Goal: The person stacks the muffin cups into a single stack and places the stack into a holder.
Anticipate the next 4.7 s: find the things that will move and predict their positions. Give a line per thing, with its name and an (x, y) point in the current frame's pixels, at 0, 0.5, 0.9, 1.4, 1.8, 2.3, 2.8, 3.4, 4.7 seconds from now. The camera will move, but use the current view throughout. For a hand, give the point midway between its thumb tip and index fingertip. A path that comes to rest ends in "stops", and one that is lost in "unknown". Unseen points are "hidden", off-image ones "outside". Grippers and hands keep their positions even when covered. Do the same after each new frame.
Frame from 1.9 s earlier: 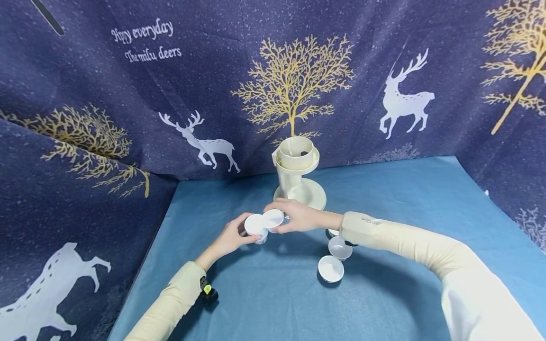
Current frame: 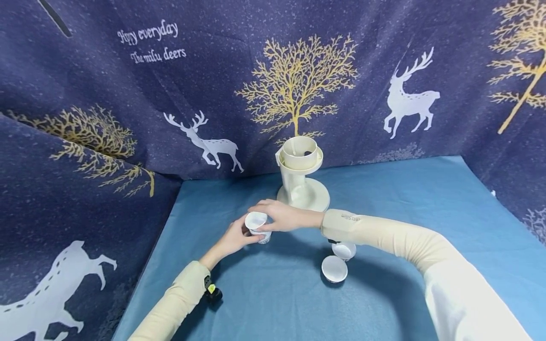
right hand: (251, 222) (254, 225) (255, 225) (260, 220) (265, 218) (273, 215) (281, 216) (297, 216) (327, 218)

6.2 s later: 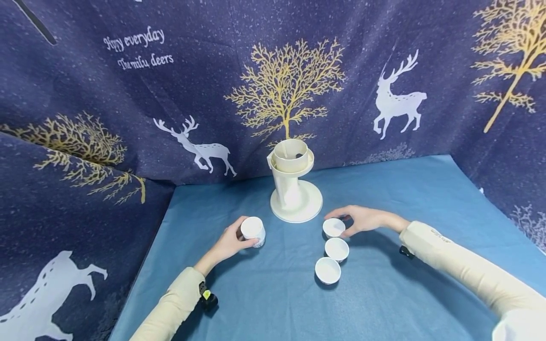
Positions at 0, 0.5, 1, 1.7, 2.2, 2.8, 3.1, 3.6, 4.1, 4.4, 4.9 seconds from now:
white paper muffin cup: (334, 228) (330, 225) (322, 224) (309, 222) (302, 222) (293, 222) (289, 223) (284, 225) (279, 224) (274, 223) (267, 221)
right hand: (331, 228) (328, 224) (319, 225) (306, 222) (299, 223) (290, 224) (286, 225) (281, 228) (275, 227) (272, 225) (264, 224)

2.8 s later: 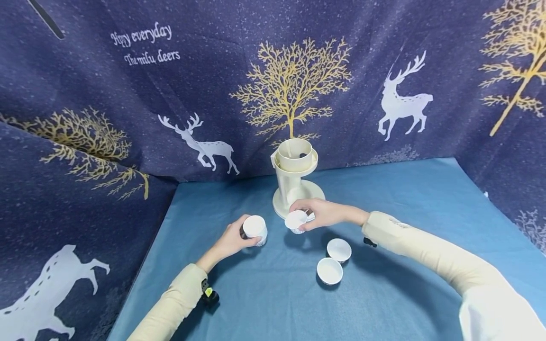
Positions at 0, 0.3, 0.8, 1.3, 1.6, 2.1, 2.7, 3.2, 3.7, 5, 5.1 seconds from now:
white paper muffin cup: (296, 222) (292, 222) (287, 225) (282, 224) (277, 223) (270, 220) (262, 220) (255, 221) (252, 222) stops
right hand: (293, 224) (289, 225) (284, 227) (278, 227) (275, 225) (267, 223) (259, 220) (253, 220) (248, 223) (253, 225) (253, 225)

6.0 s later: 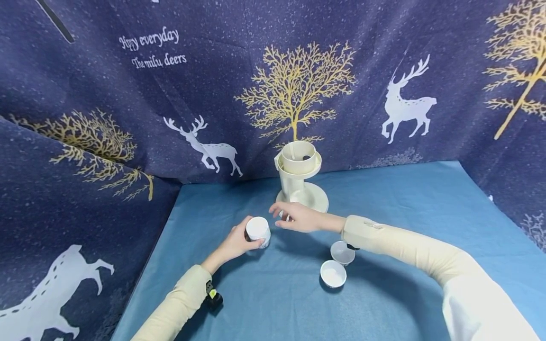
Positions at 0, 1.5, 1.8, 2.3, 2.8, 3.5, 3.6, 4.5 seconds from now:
right hand: (271, 219) (298, 228) (304, 229) (315, 245) (325, 258) (334, 274) (334, 275) (327, 276)

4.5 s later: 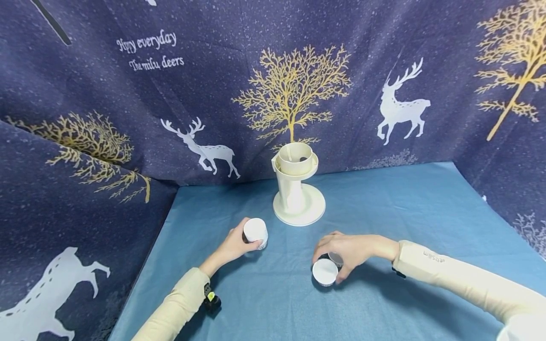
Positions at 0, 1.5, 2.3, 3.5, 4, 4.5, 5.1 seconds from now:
white paper muffin cup: (325, 272) (304, 250) (287, 231) (262, 222) (255, 224) (252, 225) (253, 229)
right hand: (324, 276) (302, 255) (283, 234) (260, 220) (252, 223) (249, 225) (251, 230)

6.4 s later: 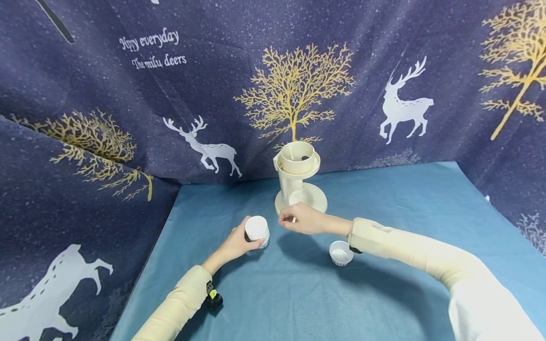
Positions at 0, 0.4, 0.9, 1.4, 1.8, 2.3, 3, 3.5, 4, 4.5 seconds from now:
white paper muffin cup: (341, 253) (341, 253) (341, 253) (341, 253) (341, 253) (340, 252) (323, 243) (310, 238) (302, 236) (292, 231)
right hand: (281, 226) (292, 228) (304, 231) (317, 243) (332, 256) (335, 258) (319, 245) (306, 239) (298, 237) (288, 233)

